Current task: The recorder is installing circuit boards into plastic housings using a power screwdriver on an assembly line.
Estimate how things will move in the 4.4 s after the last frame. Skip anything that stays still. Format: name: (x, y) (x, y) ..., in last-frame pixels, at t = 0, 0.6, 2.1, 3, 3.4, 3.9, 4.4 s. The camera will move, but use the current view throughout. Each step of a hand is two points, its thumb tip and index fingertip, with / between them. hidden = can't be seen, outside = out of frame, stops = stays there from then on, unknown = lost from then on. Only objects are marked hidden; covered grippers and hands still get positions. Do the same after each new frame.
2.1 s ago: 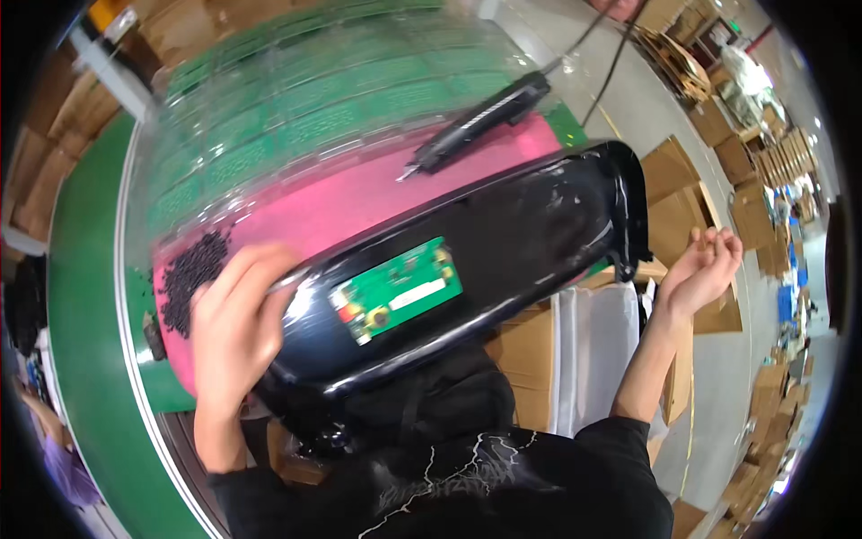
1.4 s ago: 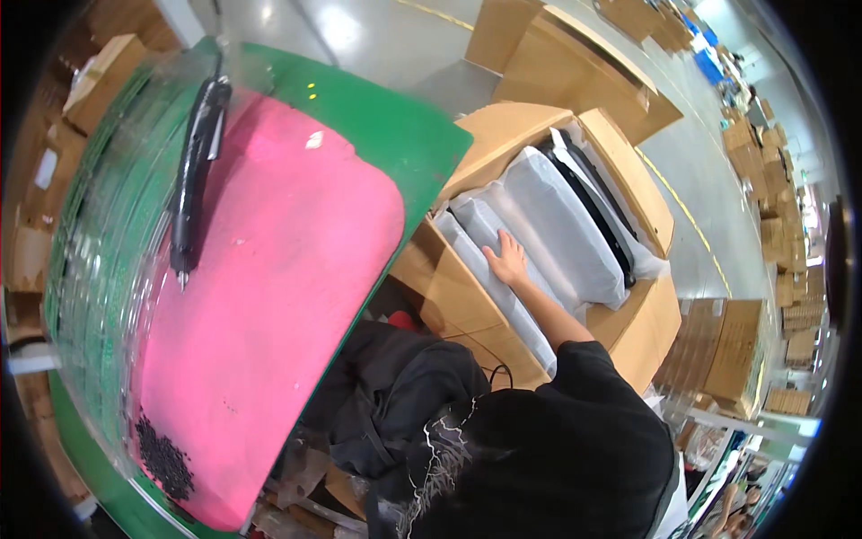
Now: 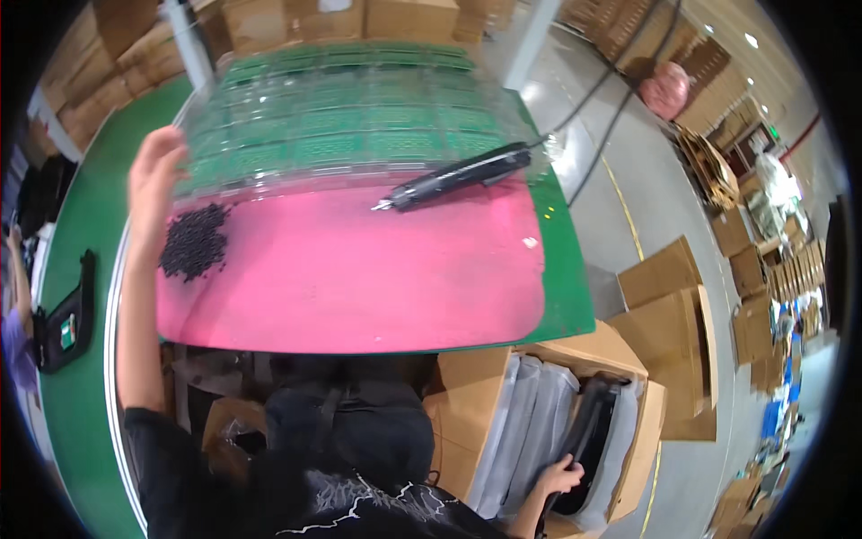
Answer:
black plastic housing: (583, 434) (381, 300) (370, 299) stops
green circuit board: hidden hidden (318, 193) (332, 299) (337, 273) stops
left hand: (163, 155)/(169, 139) (325, 251)/(332, 227) (292, 230)/(280, 160) (289, 339)/(293, 280) (305, 316)/(298, 262) stops
right hand: (570, 457)/(575, 465) (471, 353)/(456, 335) (367, 190)/(355, 150) (388, 342)/(391, 276) (393, 309)/(387, 252) stops

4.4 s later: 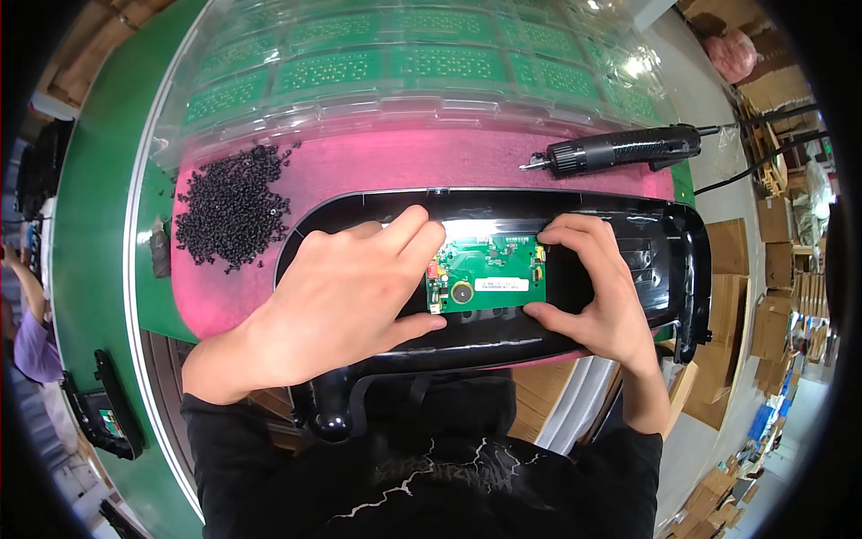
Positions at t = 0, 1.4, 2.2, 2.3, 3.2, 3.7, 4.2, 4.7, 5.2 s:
black power screwdriver: (620, 148) (636, 111) (690, 320) (689, 328) (680, 432) (720, 359) (698, 256) (701, 223) (665, 353)
left hand: (428, 318)/(430, 240) (451, 298)/(440, 228) (469, 300)/(465, 278) (462, 294)/(465, 283) (467, 298)/(474, 286) (463, 297)/(464, 281) (457, 302)/(453, 286) (453, 301)/(448, 288) (468, 309)/(464, 284)
right hand: (538, 306)/(549, 240) (653, 95)/(642, 64) (803, 352)/(770, 263) (796, 363)/(763, 283) (726, 536)/(773, 434) (781, 434)/(777, 326) (722, 267)/(680, 208) (686, 239)/(649, 190) (790, 425)/(785, 330)

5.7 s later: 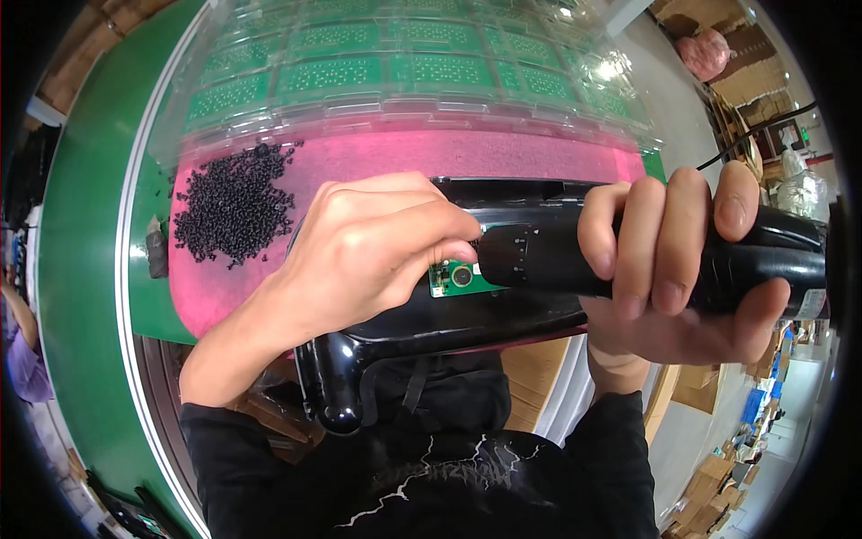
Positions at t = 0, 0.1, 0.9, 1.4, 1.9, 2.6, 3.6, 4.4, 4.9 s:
black power screwdriver: (646, 256) (649, 243) (610, 170) (659, 234) (665, 255) (684, 282) (667, 290) (630, 273) (623, 272)
left hand: (458, 251)/(460, 228) (443, 223)/(445, 206) (429, 200)/(425, 189) (446, 249)/(442, 230) (451, 253)/(456, 236) (444, 228)/(450, 211) (441, 264)/(441, 245) (424, 175)/(380, 111) (401, 168)/(411, 139)
right hand: (785, 328)/(742, 221) (781, 303)/(725, 203) (502, 212)/(496, 164) (782, 248)/(710, 179) (795, 293)/(748, 213) (747, 307)/(693, 233) (727, 335)/(687, 247) (676, 325)/(604, 233) (556, 381)/(544, 262)

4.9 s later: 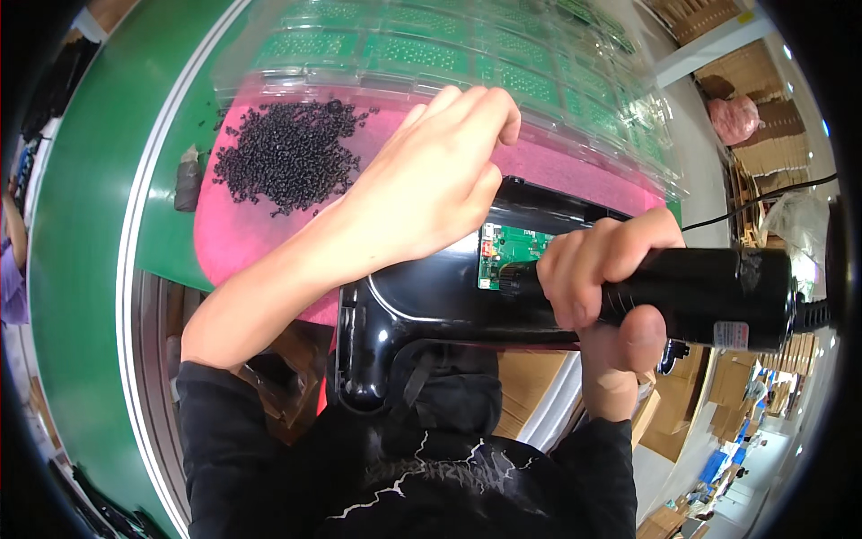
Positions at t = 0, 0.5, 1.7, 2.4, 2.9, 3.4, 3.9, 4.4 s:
black plastic housing: (512, 269) (520, 274) (45, 200) hidden hidden hidden (58, 295) (58, 295)
black plastic housing: hidden hidden hidden (586, 428) (590, 424) (605, 437) (693, 348) (572, 277)
green circuit board: (519, 257) (519, 257) (56, 231) hidden hidden hidden hidden (62, 310)
black power screwdriver: (653, 290) (648, 249) (627, 174) stops
left hand: (480, 158)/(497, 134) (479, 187)/(490, 165) (85, 309)/(82, 289) (102, 98)/(100, 90) (89, 140)/(101, 116) unknown
right hand: (636, 350)/(621, 259) (723, 248)/(654, 203) (693, 416)/(695, 432) (545, 387)/(561, 401) (571, 425)/(591, 434) (596, 462)/(603, 459) (708, 415)/(721, 398) (604, 102)/(604, 88)

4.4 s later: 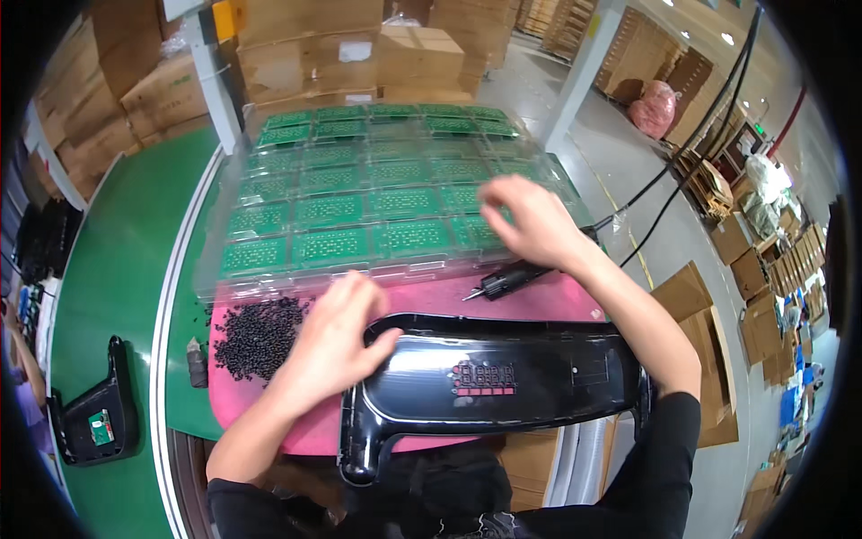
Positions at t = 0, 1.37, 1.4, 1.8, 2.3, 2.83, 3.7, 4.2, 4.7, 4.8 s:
green circuit board: hidden (471, 348) (475, 351) (479, 362) (473, 368) (460, 383) (447, 369) (444, 364) stops
black power screwdriver: (528, 268) (528, 268) (528, 268) (528, 268) (528, 268) (528, 268) (528, 268) (528, 268) (533, 250) (530, 239)
left hand: (387, 335)/(381, 310) (413, 363)/(438, 308) (418, 373)/(442, 317) (419, 394)/(442, 328) (410, 393)/(431, 335) (407, 409)/(425, 357) (399, 396)/(409, 345) (402, 370)/(399, 333) (281, 316)/(289, 296) (281, 308)/(290, 292)
right hand: (490, 216)/(487, 203) (512, 331)/(497, 289) (512, 334)/(498, 295) (529, 323)/(517, 299) (532, 334)/(515, 307) (500, 405)/(503, 351) (490, 387)/(488, 338) (503, 374)/(509, 310) (563, 224)/(586, 204) (556, 210)/(582, 191)

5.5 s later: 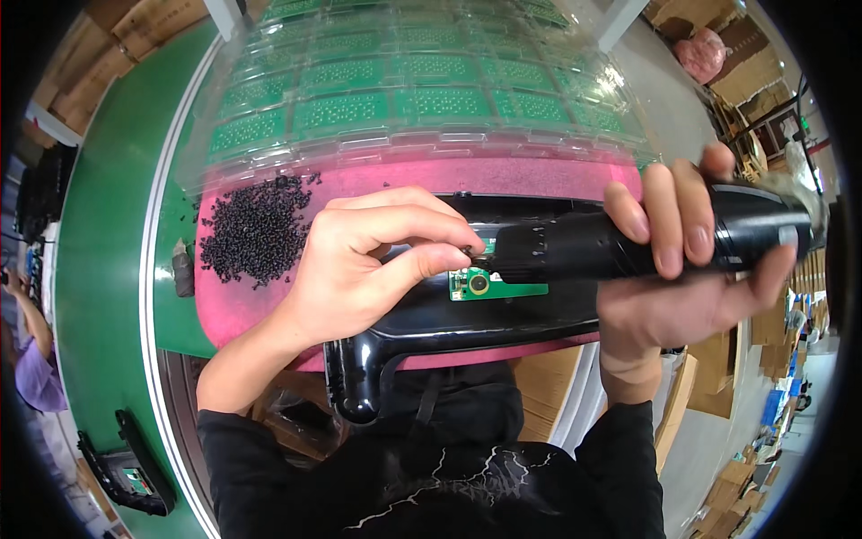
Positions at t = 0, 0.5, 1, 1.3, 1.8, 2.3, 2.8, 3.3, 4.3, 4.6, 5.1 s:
black power screwdriver: (644, 239) (647, 310) (670, 285) (668, 244) (664, 227) (658, 273) (636, 264) (612, 211) (648, 295) (642, 299) (644, 279)
left hand: (452, 255)/(466, 241) (455, 277)/(462, 262) (448, 266)/(455, 255) (449, 285)/(436, 275) (454, 308)/(445, 290) (467, 300)/(453, 284) (463, 290)/(453, 267) (432, 310)/(427, 295) (461, 274)/(456, 258) (461, 289)/(472, 250) (461, 285)/(470, 254)
right hand: (794, 255)/(723, 148) (770, 405)/(750, 302) (781, 352)/(729, 262) (744, 262)/(660, 210) (727, 236)/(639, 196) (771, 303)/(697, 232) (785, 316)/(696, 209) (628, 229)/(538, 177) (789, 374)/(738, 263) (789, 387)/(714, 255) (784, 344)/(702, 235)

